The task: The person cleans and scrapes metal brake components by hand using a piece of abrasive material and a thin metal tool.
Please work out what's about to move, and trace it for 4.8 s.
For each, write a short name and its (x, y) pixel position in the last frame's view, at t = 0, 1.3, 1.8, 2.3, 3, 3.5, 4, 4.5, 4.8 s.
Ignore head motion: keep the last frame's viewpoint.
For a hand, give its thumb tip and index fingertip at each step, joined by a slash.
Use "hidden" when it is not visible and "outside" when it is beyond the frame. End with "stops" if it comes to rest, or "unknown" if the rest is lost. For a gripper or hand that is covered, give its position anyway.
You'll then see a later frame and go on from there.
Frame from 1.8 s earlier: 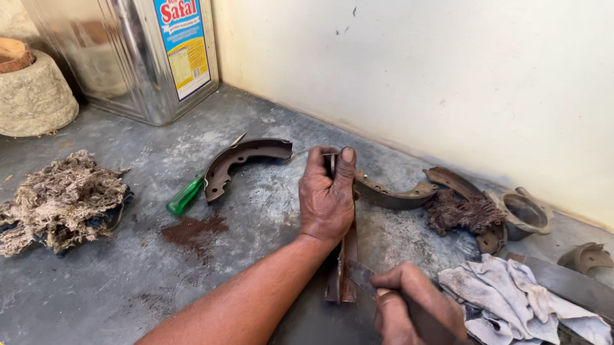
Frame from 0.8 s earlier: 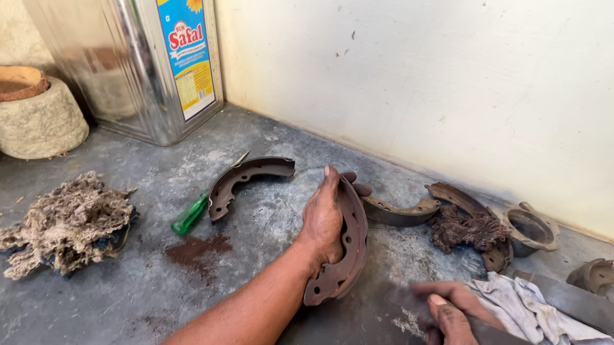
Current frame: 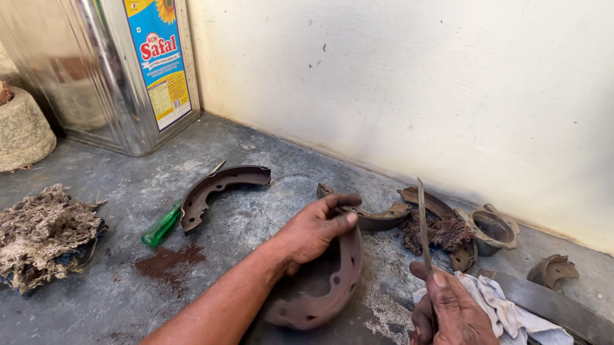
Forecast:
rusty curved brake shoe: (347, 278) (365, 288) (363, 286) (366, 272) (356, 293) (359, 284) (366, 250) (361, 243) (361, 247)
thin flat metal scraping tool: (426, 247) (411, 249) (383, 258) (381, 250) (390, 267) (380, 261) (352, 271) (362, 269) (356, 270)
left hand: (355, 217)/(360, 206) (347, 343)/(350, 279) (352, 326)/(356, 283) (362, 313)/(361, 278) (325, 338)/(335, 286) (359, 324)/(346, 282) (344, 318)/(340, 285) (339, 312)/(342, 280) (342, 311)/(343, 279)
right hand: (431, 279)/(418, 271) (422, 280)/(417, 263) (401, 282)/(389, 251) (395, 270)/(387, 243) (396, 284)/(395, 243) (395, 287)/(387, 254) (382, 299)/(372, 259) (381, 288)/(379, 252) (378, 289)/(375, 254)

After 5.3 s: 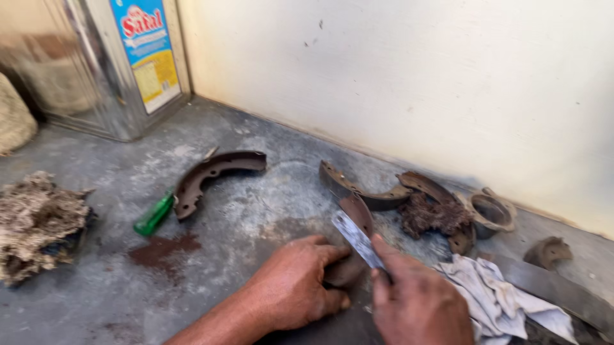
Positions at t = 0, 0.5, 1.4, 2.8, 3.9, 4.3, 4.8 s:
rusty curved brake shoe: (363, 222) (356, 244) (363, 231) (359, 229) (357, 225) (353, 235) (356, 231)
thin flat metal scraping tool: (366, 251) (388, 254) (371, 271) (368, 271) (370, 259) (361, 274) (359, 274)
left hand: (343, 308)/(344, 250) (343, 299)/(344, 252) (348, 292)/(327, 236) (347, 292)/(322, 215) (342, 292)/(320, 213) (339, 297)/(315, 222) (342, 295)/(318, 211)
right hand: (376, 269)/(379, 232) (400, 270)/(396, 246) (375, 259)/(368, 232) (375, 280)/(367, 254) (385, 282)/(371, 250) (387, 279)/(369, 247) (380, 283)/(367, 261)

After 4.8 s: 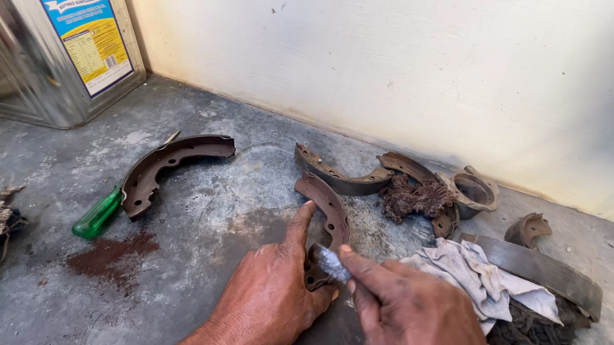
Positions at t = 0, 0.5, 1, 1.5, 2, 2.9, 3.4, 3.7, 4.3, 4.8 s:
rusty curved brake shoe: (337, 226) (332, 229) (333, 223) (329, 213) (334, 223) (338, 247) (335, 261) (341, 257) (337, 273) (332, 272)
thin flat metal scraping tool: (342, 273) (346, 268) (357, 265) (355, 247) (355, 262) (367, 247) (353, 252) (368, 245) (350, 263) (355, 262)
left hand: (322, 299)/(294, 205) (319, 299)/(289, 208) (319, 299)/(289, 204) (317, 298)/(284, 199) (317, 301)/(292, 203) (321, 314)/(308, 283) (308, 314)/(305, 285) (305, 315)/(304, 286) (323, 306)/(321, 274) (311, 309)/(323, 277)
right hand: (365, 282)/(350, 257) (363, 276)/(349, 244) (371, 277)/(364, 245) (369, 270)/(355, 240) (370, 272)/(361, 250) (383, 267)/(370, 251) (375, 273)/(358, 245) (381, 268)/(373, 238) (362, 273)/(357, 244) (374, 270)/(362, 249)

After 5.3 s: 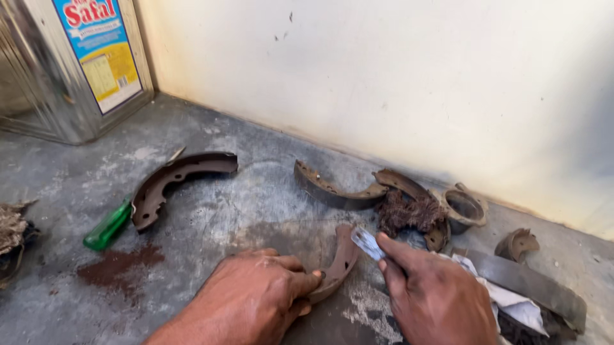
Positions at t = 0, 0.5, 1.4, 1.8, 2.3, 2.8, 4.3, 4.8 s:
rusty curved brake shoe: (333, 277) (336, 271) (329, 276) (334, 286) (338, 279) (340, 278) (341, 274) (344, 270)
thin flat metal scraping tool: (376, 253) (362, 260) (364, 250) (389, 257) (367, 252) (363, 255) (372, 249) (373, 248)
left hand: (309, 311)/(322, 281) (314, 299)/(325, 270) (308, 299)/(322, 277) (300, 313)/(318, 291) (326, 304)/(343, 275) (320, 304)/(341, 276) (328, 302)/(333, 281) (334, 297)/(332, 279)
right hand: (386, 263)/(384, 239) (370, 276)/(366, 252) (373, 270)/(366, 243) (394, 259)/(390, 234) (382, 259)/(371, 237) (379, 261)/(367, 235) (373, 257)/(373, 226) (377, 260)/(378, 231)

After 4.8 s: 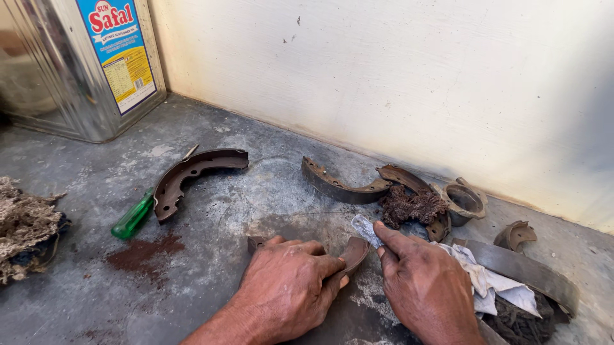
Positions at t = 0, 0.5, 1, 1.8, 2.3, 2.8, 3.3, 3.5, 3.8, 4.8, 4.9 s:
rusty curved brake shoe: (349, 261) (348, 263) (345, 259) (344, 263) (343, 260) (340, 261) (340, 263) (332, 258) (342, 264) (317, 275) (319, 275)
thin flat metal scraping tool: (376, 241) (374, 244) (367, 246) (369, 258) (378, 244) (366, 256) (362, 258) (363, 252) (382, 245) (390, 252) (377, 255)
left hand: (341, 285)/(338, 270) (343, 288)/(340, 274) (339, 282)/(335, 271) (342, 288)/(334, 278) (340, 285)/(327, 281) (340, 285)/(329, 278) (338, 280)/(328, 269) (330, 281)/(321, 272) (341, 287)/(337, 277) (281, 295)/(291, 264) (291, 300)/(297, 266)
right hand: (380, 252)/(380, 225) (380, 254)/(377, 227) (381, 260)/(376, 238) (382, 266)/(375, 240) (384, 256)/(378, 232) (380, 269)/(373, 241) (371, 272)/(366, 240) (372, 265)/(369, 237) (389, 260)/(384, 239) (387, 265)/(388, 236) (378, 271)/(377, 243)

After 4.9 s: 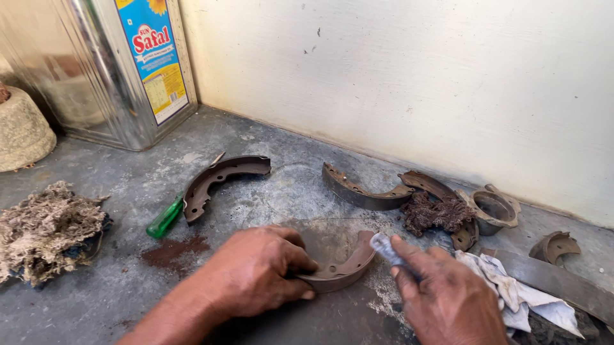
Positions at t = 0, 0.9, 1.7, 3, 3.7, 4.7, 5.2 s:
rusty curved brake shoe: (336, 275) (338, 263) (337, 265) (341, 260) (348, 243) (345, 263) (350, 250)
thin flat metal scraping tool: (397, 259) (376, 258) (376, 256) (372, 262) (370, 265) (367, 264) (368, 297)
left hand: (309, 297)/(316, 265) (331, 290)/(320, 267) (304, 297)/(305, 255) (315, 299)/(309, 259) (335, 331)/(320, 271) (360, 234)/(356, 220) (361, 238)/(350, 223)
right hand: (397, 275)/(397, 247) (374, 280)/(373, 250) (380, 273)/(380, 246) (371, 277)/(372, 246) (374, 281)/(376, 252) (370, 281)/(369, 251) (370, 322)/(369, 280)

